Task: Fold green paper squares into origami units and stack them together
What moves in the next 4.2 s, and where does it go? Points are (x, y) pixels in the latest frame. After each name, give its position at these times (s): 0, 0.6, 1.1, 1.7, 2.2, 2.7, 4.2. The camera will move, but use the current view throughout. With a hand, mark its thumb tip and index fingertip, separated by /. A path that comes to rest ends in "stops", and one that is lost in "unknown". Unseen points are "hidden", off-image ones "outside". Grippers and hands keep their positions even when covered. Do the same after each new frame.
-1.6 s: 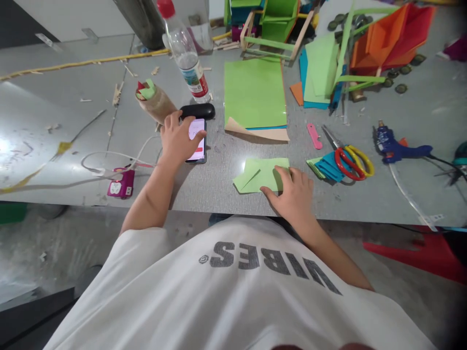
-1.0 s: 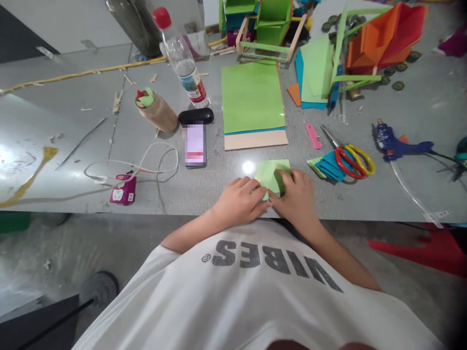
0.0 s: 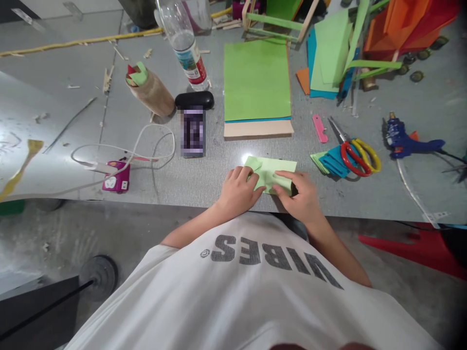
folded light green paper: (269, 173) (269, 175) (272, 174) (271, 166) (283, 167) (266, 168) (259, 166)
left hand: (262, 186)/(255, 181) (265, 187)/(257, 180) (263, 217)/(270, 186) (261, 205)/(269, 178) (262, 208)/(265, 185) (261, 213)/(271, 180) (263, 212)/(269, 182)
right hand: (273, 185)/(272, 175) (274, 192)/(285, 164) (277, 185)/(282, 190) (197, 183)/(190, 155) (223, 172)/(227, 151) (272, 162)/(277, 154) (244, 160)/(246, 146)

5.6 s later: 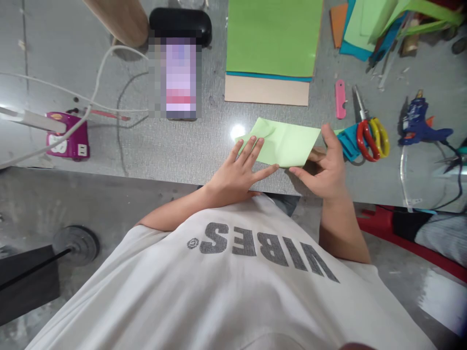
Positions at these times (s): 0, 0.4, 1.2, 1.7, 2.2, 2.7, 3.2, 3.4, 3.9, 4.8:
folded light green paper: (282, 144) (274, 141) (274, 141) (272, 139) (266, 138) stops
right hand: (288, 168)/(311, 124) (287, 163)/(303, 127) (288, 165)/(299, 134) (278, 156)/(273, 156) (277, 148)/(272, 157) (274, 148)/(270, 150) (273, 149)/(270, 141) (273, 149)/(270, 141) (278, 146)/(276, 148) (269, 147)/(275, 147)

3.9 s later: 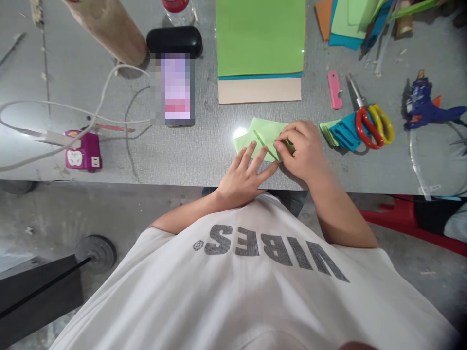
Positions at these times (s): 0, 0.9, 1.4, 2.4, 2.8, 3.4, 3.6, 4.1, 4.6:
folded light green paper: (264, 137) (264, 137) (263, 139) (268, 144) (271, 137) (272, 138) (272, 139) (266, 159) (279, 165)
left hand: (262, 189)/(278, 162) (261, 188)/(279, 163) (262, 189)/(277, 163) (262, 188)/(277, 162) (264, 188)/(276, 164) (267, 187)/(274, 160) (268, 187)/(275, 155) (263, 185)/(261, 177) (264, 165)/(247, 169)
right hand: (276, 143)/(274, 145) (267, 144)/(273, 144) (261, 143)/(272, 141) (250, 127)/(262, 116) (274, 164)/(265, 163) (275, 189)/(271, 157) (277, 190)/(273, 157) (288, 182)/(287, 165) (285, 182)/(293, 148)

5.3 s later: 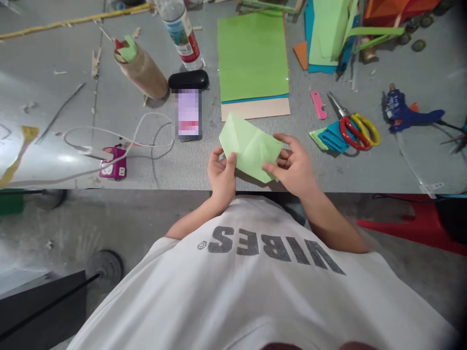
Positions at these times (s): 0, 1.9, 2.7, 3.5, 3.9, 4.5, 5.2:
folded light green paper: (251, 148) (251, 146) (257, 151) (260, 156) stops
right hand: (258, 166)/(271, 136) (256, 190)/(245, 168) (257, 188)/(250, 175) (254, 145)/(257, 156) (252, 143)/(265, 147) (259, 140)/(261, 146) (260, 148)/(253, 144)

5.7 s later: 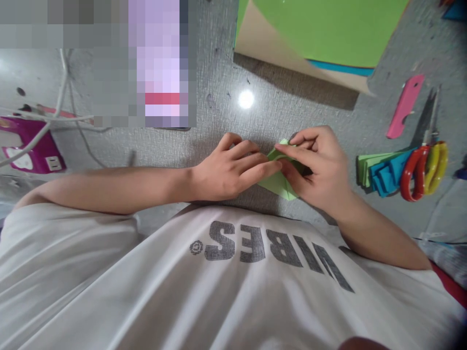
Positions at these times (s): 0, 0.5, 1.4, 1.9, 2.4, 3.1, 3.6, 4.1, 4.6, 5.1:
folded light green paper: (279, 173) (276, 172) (274, 170) (274, 171) (276, 170) (277, 171) (264, 208) (289, 152) (333, 123) (321, 128)
left hand: (255, 172)/(279, 165) (252, 170)/(272, 150) (255, 170)/(259, 167) (256, 172)/(256, 167) (254, 172)/(252, 167) (246, 167)/(252, 158) (246, 205)/(255, 202) (304, 169)/(278, 152) (313, 127)/(263, 122) (299, 154)/(275, 134)
right hand: (280, 162)/(272, 151) (280, 163)/(271, 159) (278, 160)/(282, 168) (278, 163)/(283, 170) (279, 159)/(287, 161) (281, 160)/(270, 162) (284, 186)/(274, 184) (293, 224)/(290, 180) (332, 163)/(333, 147) (338, 136)/(340, 123)

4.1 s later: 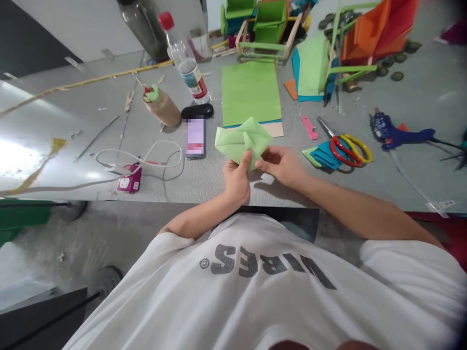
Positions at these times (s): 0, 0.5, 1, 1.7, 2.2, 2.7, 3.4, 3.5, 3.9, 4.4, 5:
folded light green paper: (244, 142) (259, 130) (262, 137) (257, 152) (258, 160) (257, 158) (256, 154) (257, 155) (261, 152) stops
left hand: (252, 146)/(249, 155) (246, 130)/(236, 141) (254, 147)/(246, 148) (260, 154)/(254, 150) (259, 161)/(249, 161) (255, 157)/(247, 152) (251, 153)/(238, 143) (252, 155)/(240, 147) (253, 151)/(243, 151) (247, 151)/(245, 153) (255, 153)/(246, 144)
right hand: (252, 166)/(257, 162) (265, 142)/(274, 144) (268, 136)/(276, 137) (257, 151)/(265, 153) (257, 156)/(266, 156) (261, 156)/(269, 145) (264, 156)/(269, 151) (262, 160)/(265, 155) (262, 152)/(269, 151) (269, 153)/(265, 152) (261, 153)/(267, 147)

